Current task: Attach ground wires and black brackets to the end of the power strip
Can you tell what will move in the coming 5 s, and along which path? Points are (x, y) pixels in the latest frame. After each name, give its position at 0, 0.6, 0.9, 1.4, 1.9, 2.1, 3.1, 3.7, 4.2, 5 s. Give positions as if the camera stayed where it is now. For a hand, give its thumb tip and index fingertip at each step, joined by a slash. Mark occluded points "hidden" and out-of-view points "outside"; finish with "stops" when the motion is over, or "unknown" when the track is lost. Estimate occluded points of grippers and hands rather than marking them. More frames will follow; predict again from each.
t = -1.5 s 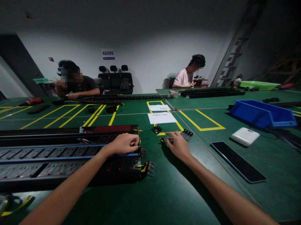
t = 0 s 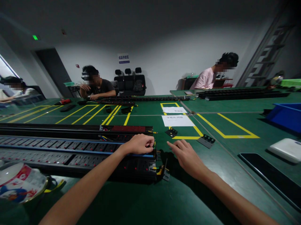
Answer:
right hand: (177, 150)/(165, 144) (170, 150)/(172, 152) (169, 155)/(169, 154) (170, 152)/(171, 153) (171, 154)/(171, 153) (172, 155)/(170, 154) (173, 157)/(171, 157) stops

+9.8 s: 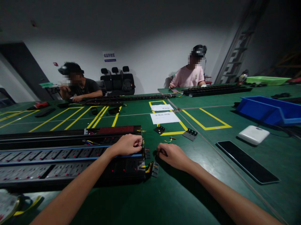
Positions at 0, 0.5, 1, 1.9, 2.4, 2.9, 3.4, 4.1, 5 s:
right hand: (162, 154)/(159, 153) (162, 154)/(159, 154) (162, 154)/(159, 154) (161, 154)/(159, 154) (162, 154)/(159, 154) (161, 154)/(159, 154) (160, 148)/(160, 150) (161, 151)/(159, 147) (162, 152)/(157, 144)

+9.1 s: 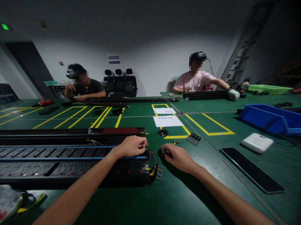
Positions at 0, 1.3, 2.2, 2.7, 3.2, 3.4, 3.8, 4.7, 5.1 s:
left hand: (142, 149)/(142, 149) (143, 149)/(142, 149) (142, 150)/(142, 149) (142, 149)/(142, 149) (143, 149)/(142, 149) (142, 150)/(142, 149) (143, 150)/(142, 149) (158, 157)/(155, 150) (165, 166)/(160, 159)
right hand: (166, 155)/(161, 150) (166, 155)/(161, 150) (166, 155)/(162, 151) (167, 155)/(165, 154) (166, 155)/(165, 154) (166, 156)/(165, 155) (166, 155)/(166, 156) (161, 154)/(165, 154) (161, 163)/(165, 161)

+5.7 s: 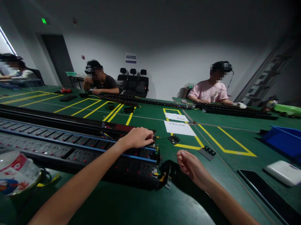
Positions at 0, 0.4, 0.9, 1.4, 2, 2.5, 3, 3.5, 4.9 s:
left hand: (152, 140)/(150, 140) (153, 141)/(152, 141) (154, 143)/(152, 142) (153, 142)/(153, 141) (153, 143)/(152, 142) (154, 143)/(153, 144) (153, 143)/(156, 143) (152, 143)/(155, 144) (151, 144)/(153, 146)
right hand: (179, 152)/(178, 157) (166, 147)/(165, 150) (164, 151)/(157, 143) (164, 151)/(157, 145) (163, 152)/(156, 145) stops

